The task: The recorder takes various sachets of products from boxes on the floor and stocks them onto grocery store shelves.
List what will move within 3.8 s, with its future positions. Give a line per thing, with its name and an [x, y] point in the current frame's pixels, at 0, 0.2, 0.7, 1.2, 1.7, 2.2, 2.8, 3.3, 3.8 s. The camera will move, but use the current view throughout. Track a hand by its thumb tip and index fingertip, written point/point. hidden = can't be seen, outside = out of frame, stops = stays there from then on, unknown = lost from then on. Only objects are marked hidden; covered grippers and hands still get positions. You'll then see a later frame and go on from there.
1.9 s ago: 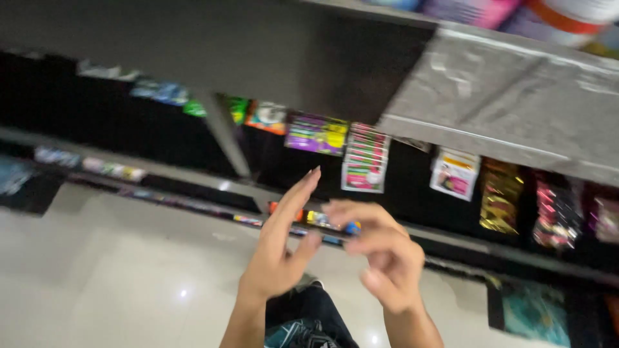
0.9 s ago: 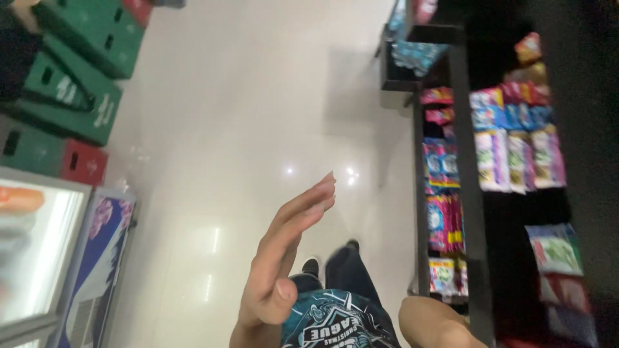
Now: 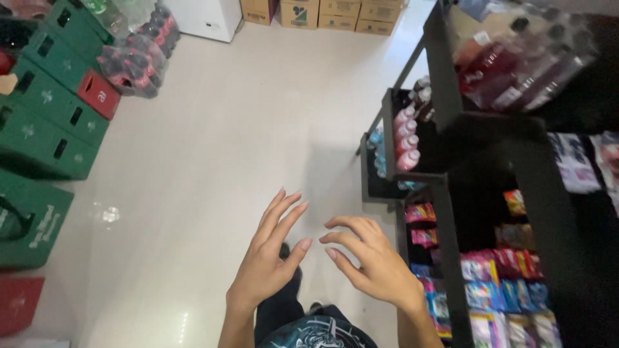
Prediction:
left hand: [310, 239]/[305, 202] [290, 158]/[288, 125] [292, 35]/[295, 12] outside outside outside outside outside outside
right hand: [331, 252]/[326, 240] [308, 169]/[303, 158] [310, 29]/[309, 25] outside outside outside outside outside outside

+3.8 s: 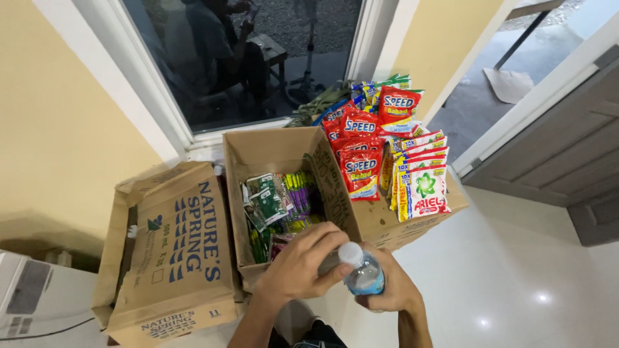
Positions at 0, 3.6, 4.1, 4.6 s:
clear water bottle with blue label: [364, 274] [379, 270] [363, 247] [394, 185]
left hand: [353, 268]/[348, 245] [405, 258]/[409, 187] [357, 232]/[386, 172] [317, 199]/[318, 169]
right hand: [362, 299]/[351, 258] [371, 294]/[389, 247] [360, 261]/[359, 216] [372, 187]/[402, 167]

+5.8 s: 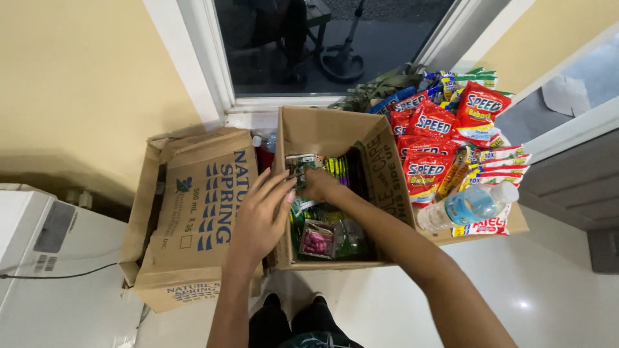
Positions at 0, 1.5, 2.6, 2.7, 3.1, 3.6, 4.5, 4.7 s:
stack of green and white Cream Silk sachets: [302, 174] [306, 182] outside outside outside outside hidden hidden
left hand: [291, 195]/[293, 181] [263, 207]/[266, 190] outside outside outside outside unknown
right hand: [296, 196]/[305, 175] [314, 192]/[313, 177] outside outside outside unknown

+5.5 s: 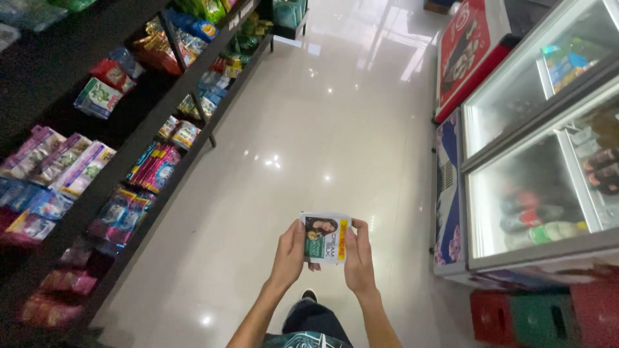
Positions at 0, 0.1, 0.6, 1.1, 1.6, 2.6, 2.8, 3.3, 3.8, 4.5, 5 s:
stack of green and white Cream Silk sachets: [325, 239] [334, 213] [315, 113] [302, 51] outside outside outside outside outside outside outside
left hand: [299, 224]/[316, 231] [311, 197]/[324, 208] [298, 102]/[308, 109] [288, 45]/[304, 54] outside outside outside outside outside outside outside
right hand: [349, 233]/[345, 225] [356, 197]/[347, 196] [328, 93]/[324, 102] [294, 37]/[294, 40] outside outside outside outside outside outside outside

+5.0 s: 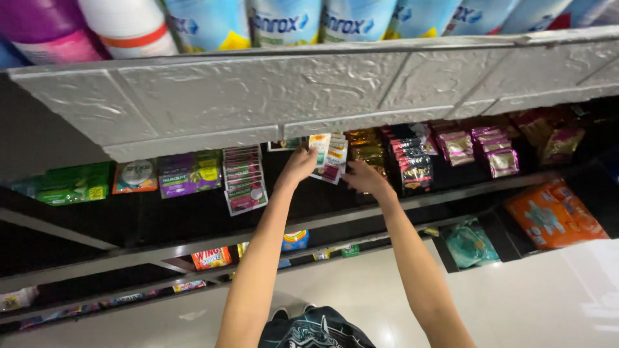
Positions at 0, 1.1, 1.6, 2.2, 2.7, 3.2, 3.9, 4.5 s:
stack of green and white Cream Silk sachets: [318, 150] [318, 143] [290, 161] [240, 167] [246, 168] [255, 170] [270, 162] [285, 156]
green and white Cream Silk sachet: hidden hidden [308, 164] [286, 146] [278, 154] hidden hidden hidden
left hand: [315, 149]/[315, 147] [317, 144]/[315, 144] [305, 165]/[305, 159] [248, 170]/[245, 161] [253, 168]/[249, 158] [260, 171]/[262, 165] [269, 165]/[265, 161] [276, 148]/[265, 137]
right hand: [341, 176]/[343, 172] [335, 153]/[339, 125] [316, 156]/[318, 141] [299, 140]/[301, 138] [284, 166]/[277, 147] [280, 178]/[277, 149] [286, 156]/[286, 151] [297, 163]/[293, 147]

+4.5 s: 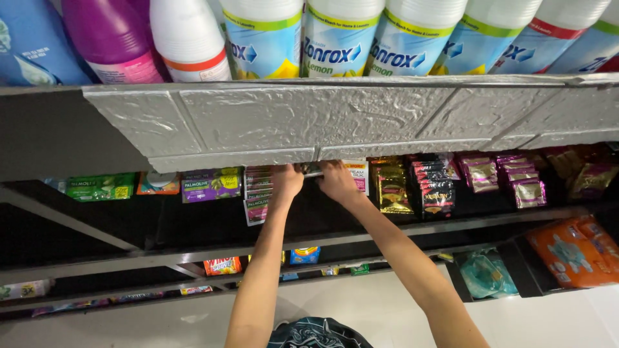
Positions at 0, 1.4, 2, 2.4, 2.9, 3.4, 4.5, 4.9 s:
left hand: [299, 161]/[289, 149] [261, 266]/[261, 242] outside outside outside unknown
right hand: [319, 178]/[316, 162] [284, 255]/[273, 233] outside outside outside outside unknown

